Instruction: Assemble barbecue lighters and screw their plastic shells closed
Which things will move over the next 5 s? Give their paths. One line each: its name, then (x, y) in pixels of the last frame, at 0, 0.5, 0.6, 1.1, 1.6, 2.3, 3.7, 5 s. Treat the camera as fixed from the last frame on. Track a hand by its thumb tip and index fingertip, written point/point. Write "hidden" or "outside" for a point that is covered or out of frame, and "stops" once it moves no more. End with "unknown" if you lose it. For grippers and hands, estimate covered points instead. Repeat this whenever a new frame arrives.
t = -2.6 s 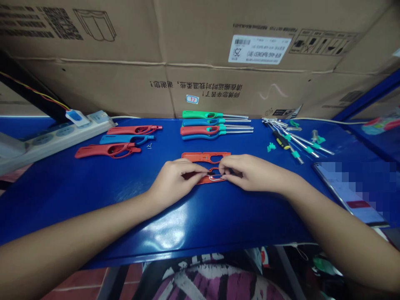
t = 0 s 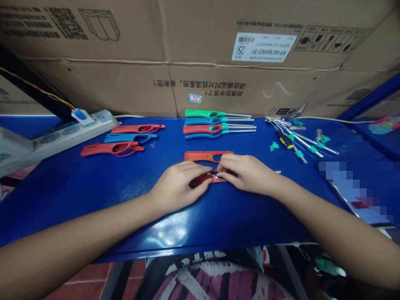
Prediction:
left hand: (209, 180)/(215, 172) (211, 182)/(216, 172) (211, 183)/(215, 172) (212, 184)/(215, 173) (211, 184)/(217, 172) (212, 182)/(213, 176) (212, 185)/(211, 180) (213, 182)/(215, 170)

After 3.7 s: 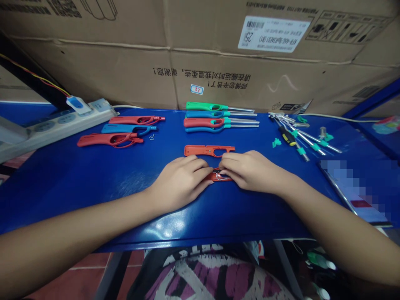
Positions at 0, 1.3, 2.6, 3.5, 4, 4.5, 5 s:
left hand: (212, 180)/(211, 174) (213, 176)/(216, 165) (215, 176)/(216, 172) (212, 179)/(216, 171) (212, 179)/(215, 175) stops

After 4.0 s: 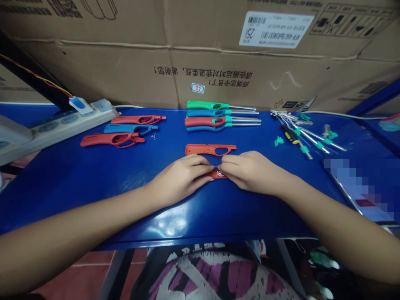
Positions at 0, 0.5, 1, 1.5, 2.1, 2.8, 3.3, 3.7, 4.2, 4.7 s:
metal nozzle tube with green collar: hidden (282, 168) (279, 163) (279, 161) (279, 162) (284, 168) (280, 174) (277, 178) (272, 184) (273, 178)
left hand: (214, 178)/(217, 174) (214, 180)/(218, 175) (215, 181)/(219, 174) (215, 181)/(219, 175) (215, 181)/(219, 173) (215, 173)/(217, 173) (215, 171)/(218, 171) (213, 170)/(216, 169) (212, 170)/(216, 169) (210, 167)/(215, 163)
right hand: (223, 171)/(226, 174) (227, 170)/(226, 172) (228, 171)/(228, 173) (226, 172)/(229, 174) (226, 170)/(229, 174) (220, 171)/(224, 169) (224, 171)/(222, 169) (220, 170)/(221, 171) (220, 172)/(221, 173) (244, 172)/(245, 167)

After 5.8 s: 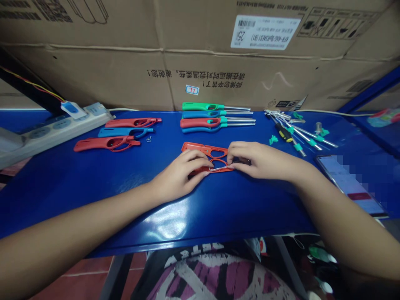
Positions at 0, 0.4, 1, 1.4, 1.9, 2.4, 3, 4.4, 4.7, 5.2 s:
left hand: (208, 172)/(216, 168) (208, 172)/(215, 171) (208, 173)/(214, 172) (208, 173)/(215, 173) (208, 173)/(215, 172) (208, 172)/(213, 173) (208, 173)/(213, 173) (207, 172)/(210, 172) stops
right hand: (233, 165)/(231, 167) (232, 166)/(231, 169) (228, 171)/(227, 169) (227, 165)/(227, 167) (225, 166)/(224, 169) (227, 167)/(226, 170) (231, 185)/(231, 177) (235, 170)/(228, 167) (225, 169)/(222, 170) (222, 167)/(222, 167)

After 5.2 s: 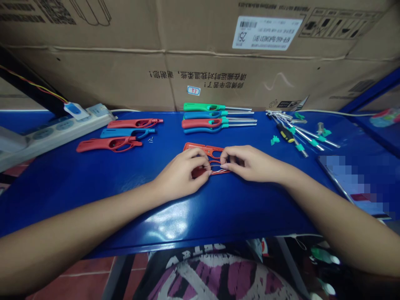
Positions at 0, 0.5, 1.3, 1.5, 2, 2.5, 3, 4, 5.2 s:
right hand: (224, 167)/(224, 168) (224, 182)/(228, 180) (222, 173)/(221, 176) (223, 174)/(222, 175) (224, 169)/(224, 172) stops

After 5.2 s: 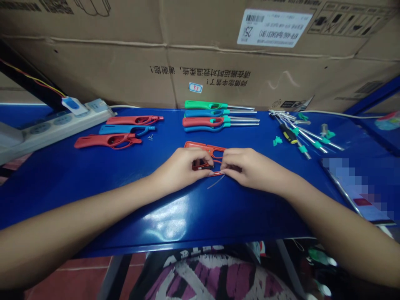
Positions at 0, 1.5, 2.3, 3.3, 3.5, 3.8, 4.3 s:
red lighter shell half with wires: (211, 168) (210, 167) (207, 169) (205, 170) (205, 172) stops
small green plastic trigger: (277, 142) (277, 142) (241, 141) (224, 156) (215, 167) (212, 170) (211, 171)
left hand: (213, 173)/(213, 169) (211, 173)/(215, 165) (205, 165)/(208, 162) (197, 177)/(208, 169) stops
right hand: (223, 170)/(225, 175) (235, 155)/(231, 158) (247, 147)/(241, 139) (230, 159)/(229, 161) (223, 168)/(221, 170) (222, 170)/(220, 175) (221, 174)/(221, 176)

